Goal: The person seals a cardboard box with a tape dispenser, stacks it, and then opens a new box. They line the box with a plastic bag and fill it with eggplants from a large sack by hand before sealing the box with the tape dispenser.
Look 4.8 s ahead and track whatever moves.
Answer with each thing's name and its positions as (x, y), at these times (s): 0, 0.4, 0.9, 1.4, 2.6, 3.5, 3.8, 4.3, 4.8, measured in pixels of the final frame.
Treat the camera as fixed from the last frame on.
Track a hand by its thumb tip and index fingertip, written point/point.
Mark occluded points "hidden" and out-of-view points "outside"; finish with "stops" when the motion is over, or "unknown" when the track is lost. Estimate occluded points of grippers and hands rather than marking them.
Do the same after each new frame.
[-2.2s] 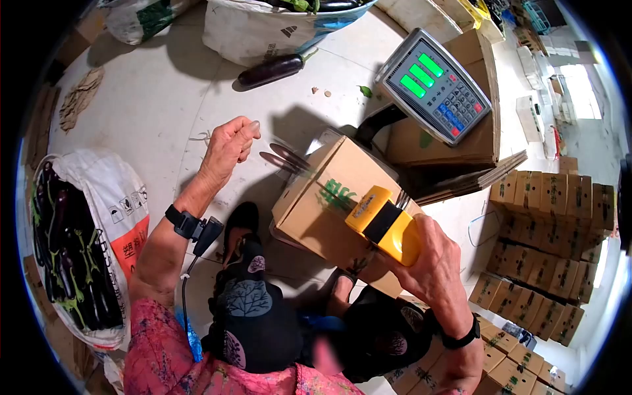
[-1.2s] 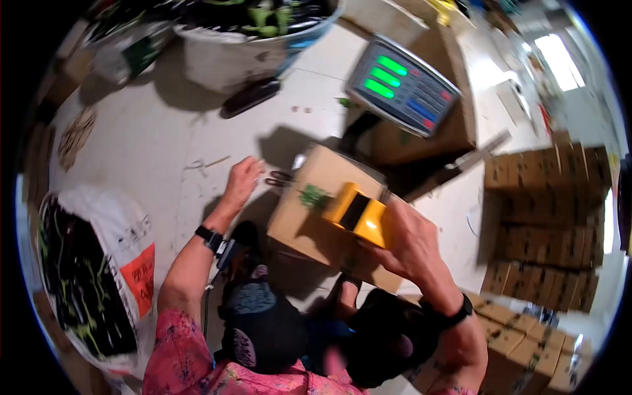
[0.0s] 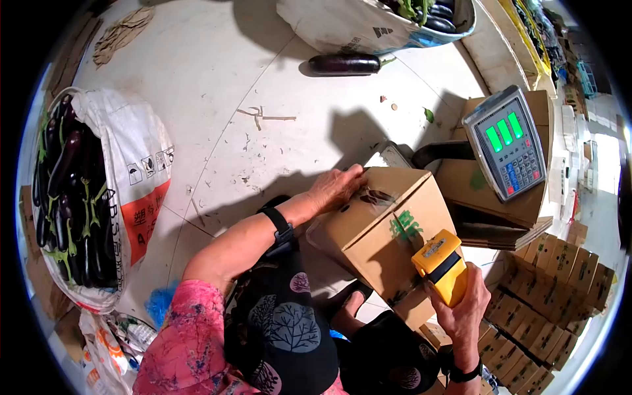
yellow tape dispenser: (442, 267) (442, 266) (454, 277) (478, 295) (469, 325) (435, 307) (456, 312) (461, 311) (431, 319)
sealed cardboard box with green print: (390, 235) (395, 236) (398, 245) (402, 265) (418, 263) (416, 261) (411, 259) (404, 257) (401, 253)
left hand: (352, 188)/(358, 175) (382, 172)/(386, 161) (444, 188)/(437, 167) (440, 208)/(443, 188) (444, 204)/(443, 192) (449, 199)/(445, 187) (448, 198)/(445, 183) stops
right hand: (431, 288)/(460, 268) (433, 289)/(459, 269) (434, 293)/(460, 272) (435, 292)/(465, 273) (443, 323)/(461, 313) (410, 307)/(423, 302) (429, 305)/(437, 302) (437, 307)/(445, 299) (409, 317)/(422, 310)

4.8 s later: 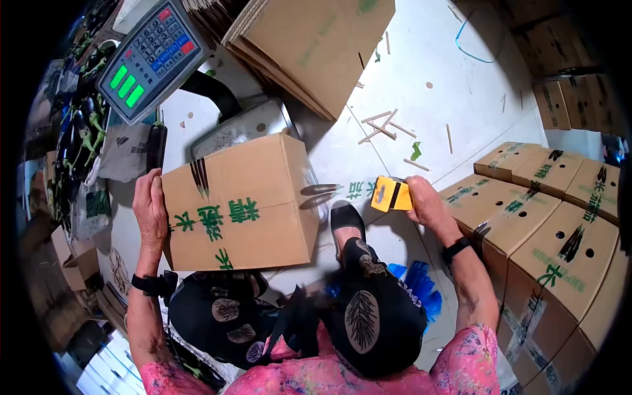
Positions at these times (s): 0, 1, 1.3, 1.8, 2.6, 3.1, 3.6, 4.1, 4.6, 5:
yellow tape dispenser: (392, 196) (358, 156) (352, 166) stops
sealed cardboard box with green print: (237, 207) (237, 202) (239, 195) (244, 182) (230, 190) stops
stack of sealed cardboard boxes: (543, 237) (543, 237) (543, 237) (543, 237) (586, 323) (598, 301) (606, 292) hidden hidden hidden
left hand: (154, 180)/(156, 171) (156, 179)/(158, 169) (156, 177)/(156, 166) (161, 167)/(153, 148) (532, 315)/(570, 270) (538, 293)/(567, 255) (560, 265)/(578, 223) (586, 226)/(595, 178) (589, 211)/(600, 172) (587, 201)/(602, 164)
right hand: (407, 200)/(405, 181) (352, 164)/(371, 149) (355, 181)/(365, 171) (489, 336)/(493, 335) (504, 331)/(514, 323) (506, 312)/(519, 306) (524, 310)/(534, 303) (547, 279)/(554, 271) (557, 265)/(564, 260) (566, 255)/(575, 254)

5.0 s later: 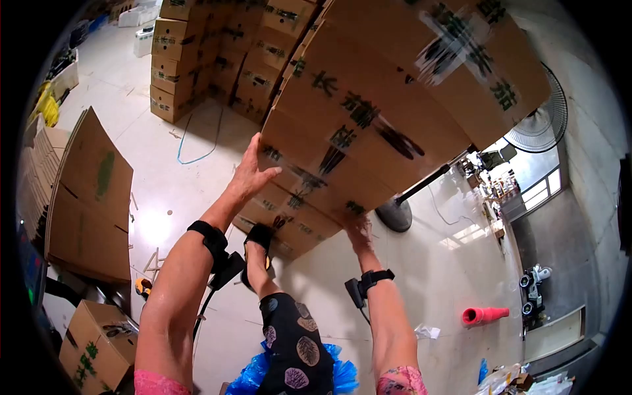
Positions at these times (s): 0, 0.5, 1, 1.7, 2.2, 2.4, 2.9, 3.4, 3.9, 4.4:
sealed cardboard box with green print: (99, 348) (99, 348) (99, 348) (101, 355) (103, 356) (101, 357) (105, 358) (107, 357) (152, 277) (164, 242)
stack of sealed cardboard boxes: (365, 123) (356, 121) (267, 155) stops
left hand: (275, 169)/(262, 132) (211, 254)/(211, 238) unknown
right hand: (336, 211)/(348, 199) (332, 212)/(347, 206) (248, 289)/(254, 269) (73, 339)/(65, 318) (81, 349)/(65, 327) (82, 346)/(66, 323) (138, 309)/(146, 286) (119, 325)/(124, 331) (207, 275)/(203, 276) (216, 246)/(208, 256)

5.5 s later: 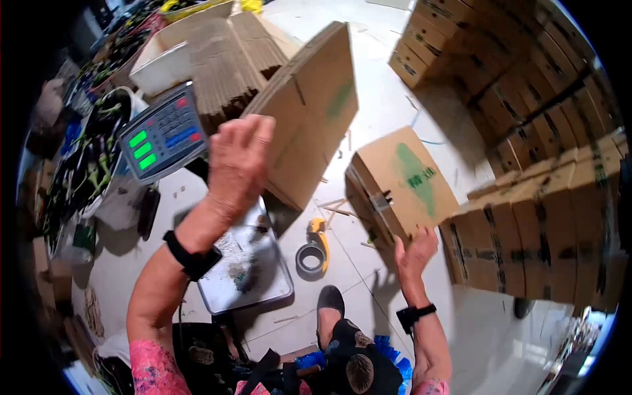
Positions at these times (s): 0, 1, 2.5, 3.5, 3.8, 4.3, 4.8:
cardboard box marked 5+: (311, 114) (328, 122) (207, 321) (200, 302) (206, 290) (199, 296) (194, 299)
left hand: (258, 155)/(268, 118) (275, 158)/(292, 123) (106, 259)/(106, 209) (153, 328)/(134, 275) (123, 319)/(137, 297) (126, 267)/(107, 241) (108, 262)/(128, 246)
right hand: (396, 238)/(418, 224) (405, 225)/(423, 202) outside/(211, 382) (172, 310)/(144, 295) (193, 289)/(157, 278) (163, 296)/(137, 287) (203, 355)/(193, 311)

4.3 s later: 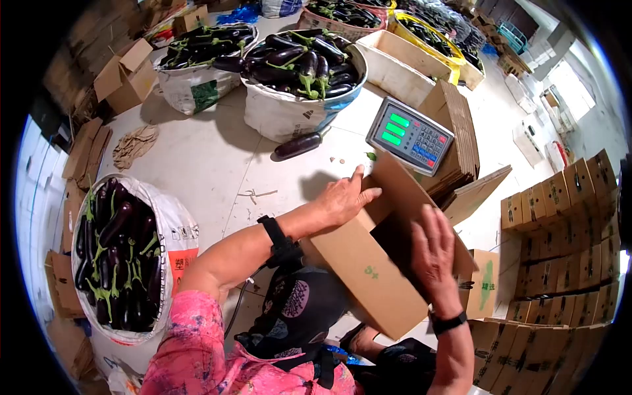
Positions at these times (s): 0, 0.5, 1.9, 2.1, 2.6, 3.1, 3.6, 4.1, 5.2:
yellow tape dispenser: (406, 277) (406, 277) (406, 277) (402, 277) (473, 287) (487, 269) (407, 234) (403, 235) (387, 231)
cardboard box marked 5+: (390, 252) (375, 250) (361, 263) (357, 267) (366, 259) (369, 255) (365, 259) (355, 252) (355, 252)
left hand: (375, 190)/(362, 155) (355, 168)/(361, 173) (378, 196)/(375, 193) (375, 195)/(371, 191) (376, 195)/(376, 190) (372, 198)/(374, 191) (368, 193)/(370, 182) (378, 204)/(384, 215) (290, 177)/(287, 184)
right hand: (423, 238)/(415, 219) (381, 291)/(415, 259) (404, 283)/(413, 291) (398, 283)/(405, 286) (466, 294)/(467, 284) (469, 293)/(489, 261) (401, 263)/(424, 232) (400, 265)/(423, 232) (392, 263)/(414, 235)

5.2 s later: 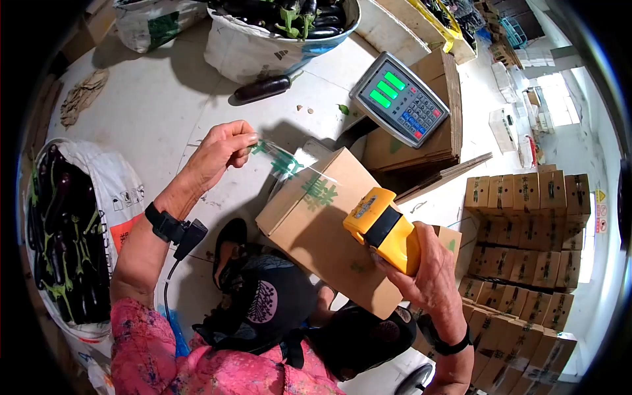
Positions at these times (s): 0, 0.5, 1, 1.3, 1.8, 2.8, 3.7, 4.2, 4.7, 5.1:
yellow tape dispenser: (383, 232) (372, 227) (381, 228) (377, 226) (377, 225) (411, 297) (402, 312) (396, 283) (367, 288) (427, 302)
cardboard box marked 5+: (326, 232) (326, 232) (326, 232) (325, 229) (341, 250) (378, 257) (382, 261) (380, 262) (380, 257) (399, 262)
left hand: (254, 137)/(249, 146) (285, 182)/(280, 184) (300, 150)/(303, 144) (302, 170)/(302, 166) (354, 176)/(359, 163) (362, 180)/(363, 151) (366, 182)/(368, 156) (367, 177)/(370, 153) (369, 175)/(365, 151) (372, 174)/(366, 151)
right hand: (381, 265)/(409, 232) (374, 255)/(399, 223) (379, 257)/(399, 224) (378, 254)/(401, 228) (386, 260)/(409, 233) (409, 310)/(424, 294) (399, 321)/(416, 311) (403, 292)/(412, 283) (365, 289)/(373, 287) (407, 276)/(400, 281)

